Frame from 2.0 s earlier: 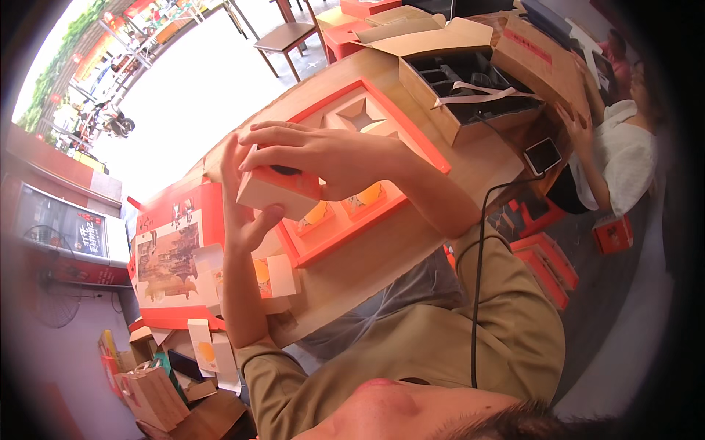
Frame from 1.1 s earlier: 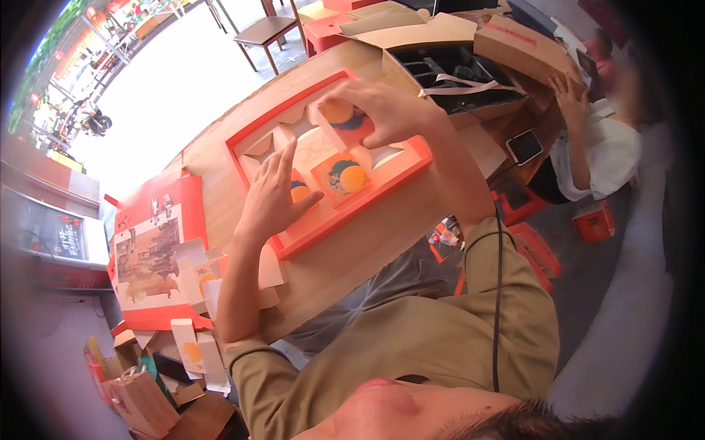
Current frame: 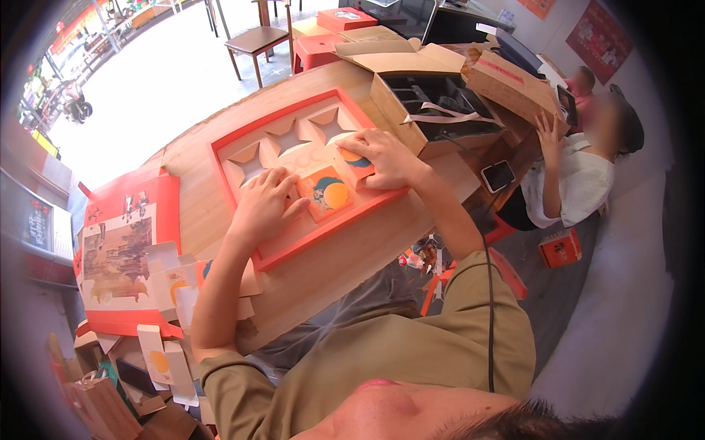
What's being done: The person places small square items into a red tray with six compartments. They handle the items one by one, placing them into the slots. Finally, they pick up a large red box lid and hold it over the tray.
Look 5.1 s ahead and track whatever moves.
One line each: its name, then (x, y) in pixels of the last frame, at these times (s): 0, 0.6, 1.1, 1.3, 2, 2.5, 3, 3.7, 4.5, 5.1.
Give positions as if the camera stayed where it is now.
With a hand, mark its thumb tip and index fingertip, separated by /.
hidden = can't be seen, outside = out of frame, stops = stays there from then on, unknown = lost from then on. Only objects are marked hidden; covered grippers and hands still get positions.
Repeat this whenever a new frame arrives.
right hand: (365, 178)/(340, 144) (362, 178)/(334, 147) (331, 180)/(312, 145) (319, 176)/(308, 141) (304, 228)/(307, 198) (308, 373)/(297, 365) (317, 357)/(297, 344) (244, 279)/(220, 271) (494, 326)/(450, 262) (509, 333)/(472, 290)

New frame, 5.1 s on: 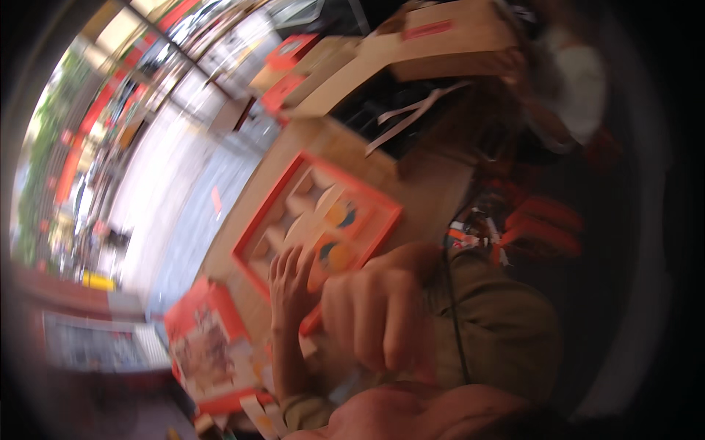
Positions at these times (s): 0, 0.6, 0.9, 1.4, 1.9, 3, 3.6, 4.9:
small orange box with moon print: hidden (279, 354) (278, 355) (219, 327) (228, 267) (255, 278) (255, 277) (232, 270)
left hand: (319, 276)/(311, 249) (292, 363)/(258, 323) (301, 372)/(274, 339) (258, 349)/(234, 326) (219, 289)/(196, 267) (238, 283)/(231, 279) (242, 283)/(236, 273) (256, 282)/(217, 266)
right hand: (441, 391)/(404, 358) (428, 374)/(392, 350) (416, 373)/(379, 350) (280, 330)/(254, 302) (238, 273)/(212, 227) (254, 297)/(212, 250) (250, 292)/(219, 258) (237, 236)/(222, 228)

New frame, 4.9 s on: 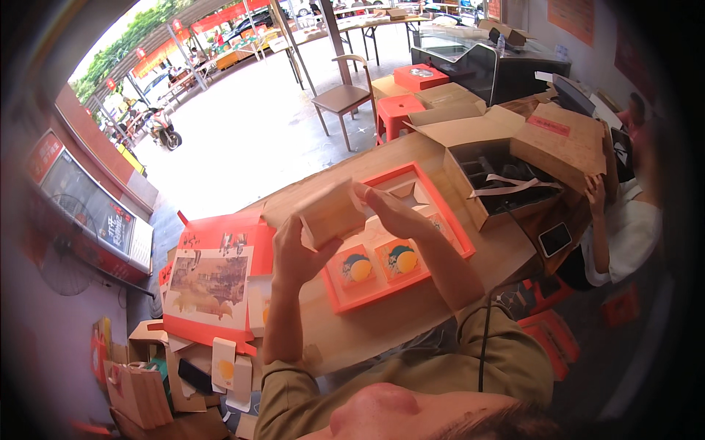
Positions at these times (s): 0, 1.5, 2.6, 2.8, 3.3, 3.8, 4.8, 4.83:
small orange box with moon print: (332, 214) (345, 235) (350, 236) (350, 236) (352, 235) (356, 225) (327, 210) (326, 210)
left hand: (337, 239)/(316, 203) (323, 226)/(326, 214) (331, 224)/(335, 208) (331, 225)/(336, 208) (336, 229)/(340, 210) (326, 225)/(332, 205) (328, 234)/(298, 189) (327, 233)/(299, 188)
right hand: (361, 189)/(337, 177) (338, 238)/(329, 202) (339, 233)/(331, 203) (342, 232)/(332, 203) (341, 232)/(333, 205) (351, 218)/(348, 190) (341, 219)/(336, 172) (340, 219)/(335, 173)

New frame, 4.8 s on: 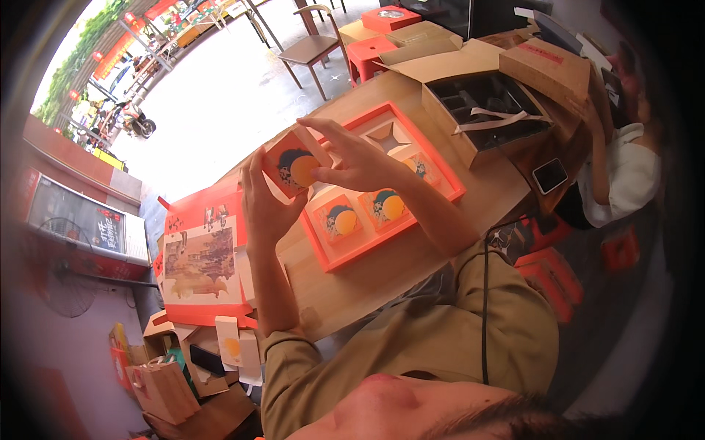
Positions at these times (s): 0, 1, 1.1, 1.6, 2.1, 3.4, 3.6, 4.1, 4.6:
small orange box with moon print: (297, 164) (317, 181) stops
small orange box with moon print: (259, 279) (259, 279) (259, 279) (259, 279) (259, 279) (259, 279) (259, 279) (259, 279) (273, 276)
left hand: (304, 188)/(265, 147) (310, 200)/(311, 167) (309, 200)/(312, 167) (311, 200)/(312, 168) (326, 194)/(313, 162) (325, 192)/(309, 167) (326, 189)/(312, 166) (278, 258)/(239, 230) (287, 283)/(247, 259)
right hand: (312, 172)/(300, 123) (320, 162)/(314, 122) (320, 163)/(314, 123) (321, 165)/(313, 127) (319, 165)/(312, 129) (323, 171)/(315, 135) (324, 171)/(314, 134) (327, 171)/(316, 131) (325, 186)/(310, 144)

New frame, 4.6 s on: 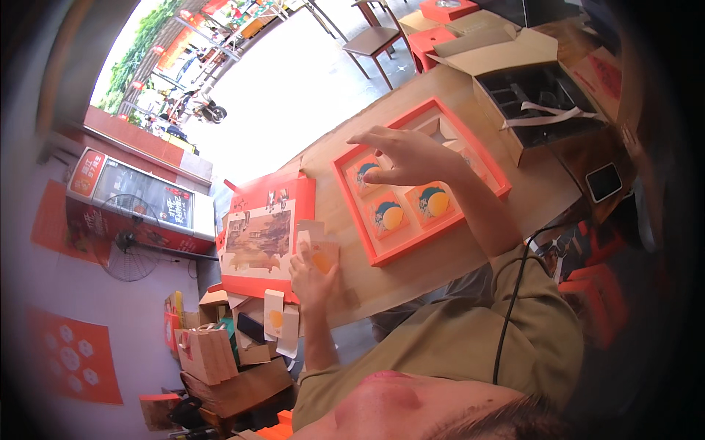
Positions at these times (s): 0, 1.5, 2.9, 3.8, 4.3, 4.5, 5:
small orange box with moon print: (319, 257) (284, 209) (345, 192) (290, 192) (292, 198) (298, 194) (299, 199)
left hand: (336, 266)/(300, 241) (324, 190)/(321, 176) (366, 207)/(350, 171) (340, 190)/(305, 169) (334, 184)/(335, 166) (341, 186)/(344, 162) (338, 184)/(346, 162)
right hand: (367, 179)/(355, 139) (350, 203)/(333, 145) (368, 133)/(353, 146) (353, 179)/(344, 135) (352, 198)/(332, 140) (352, 195)/(332, 141) (351, 196)/(332, 154)

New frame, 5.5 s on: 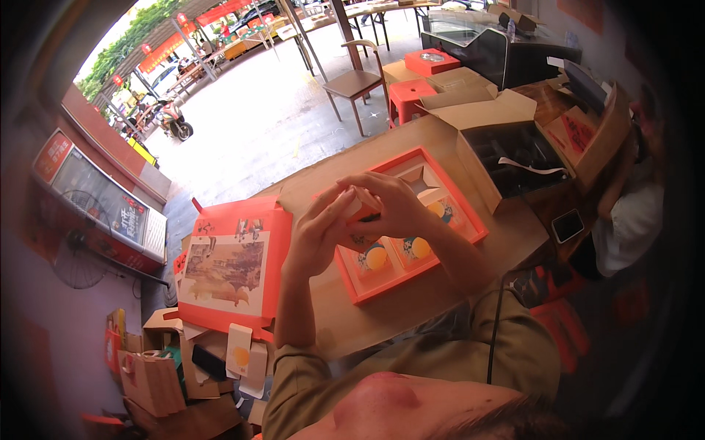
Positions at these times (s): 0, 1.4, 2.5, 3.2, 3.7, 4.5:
small orange box with moon print: (359, 219) (362, 200) (373, 196) (377, 201) (376, 203) (372, 206)
left hand: (340, 217)/(352, 190) (355, 222)/(341, 174) (370, 207)/(380, 175) (377, 219)/(384, 179) (374, 218)/(382, 179) (386, 214)/(388, 193)
right hand: (350, 229)/(342, 183) (360, 185)/(357, 163) (406, 157)/(403, 120) (401, 162)/(394, 131) (396, 164)/(390, 134) (389, 183)/(379, 149)

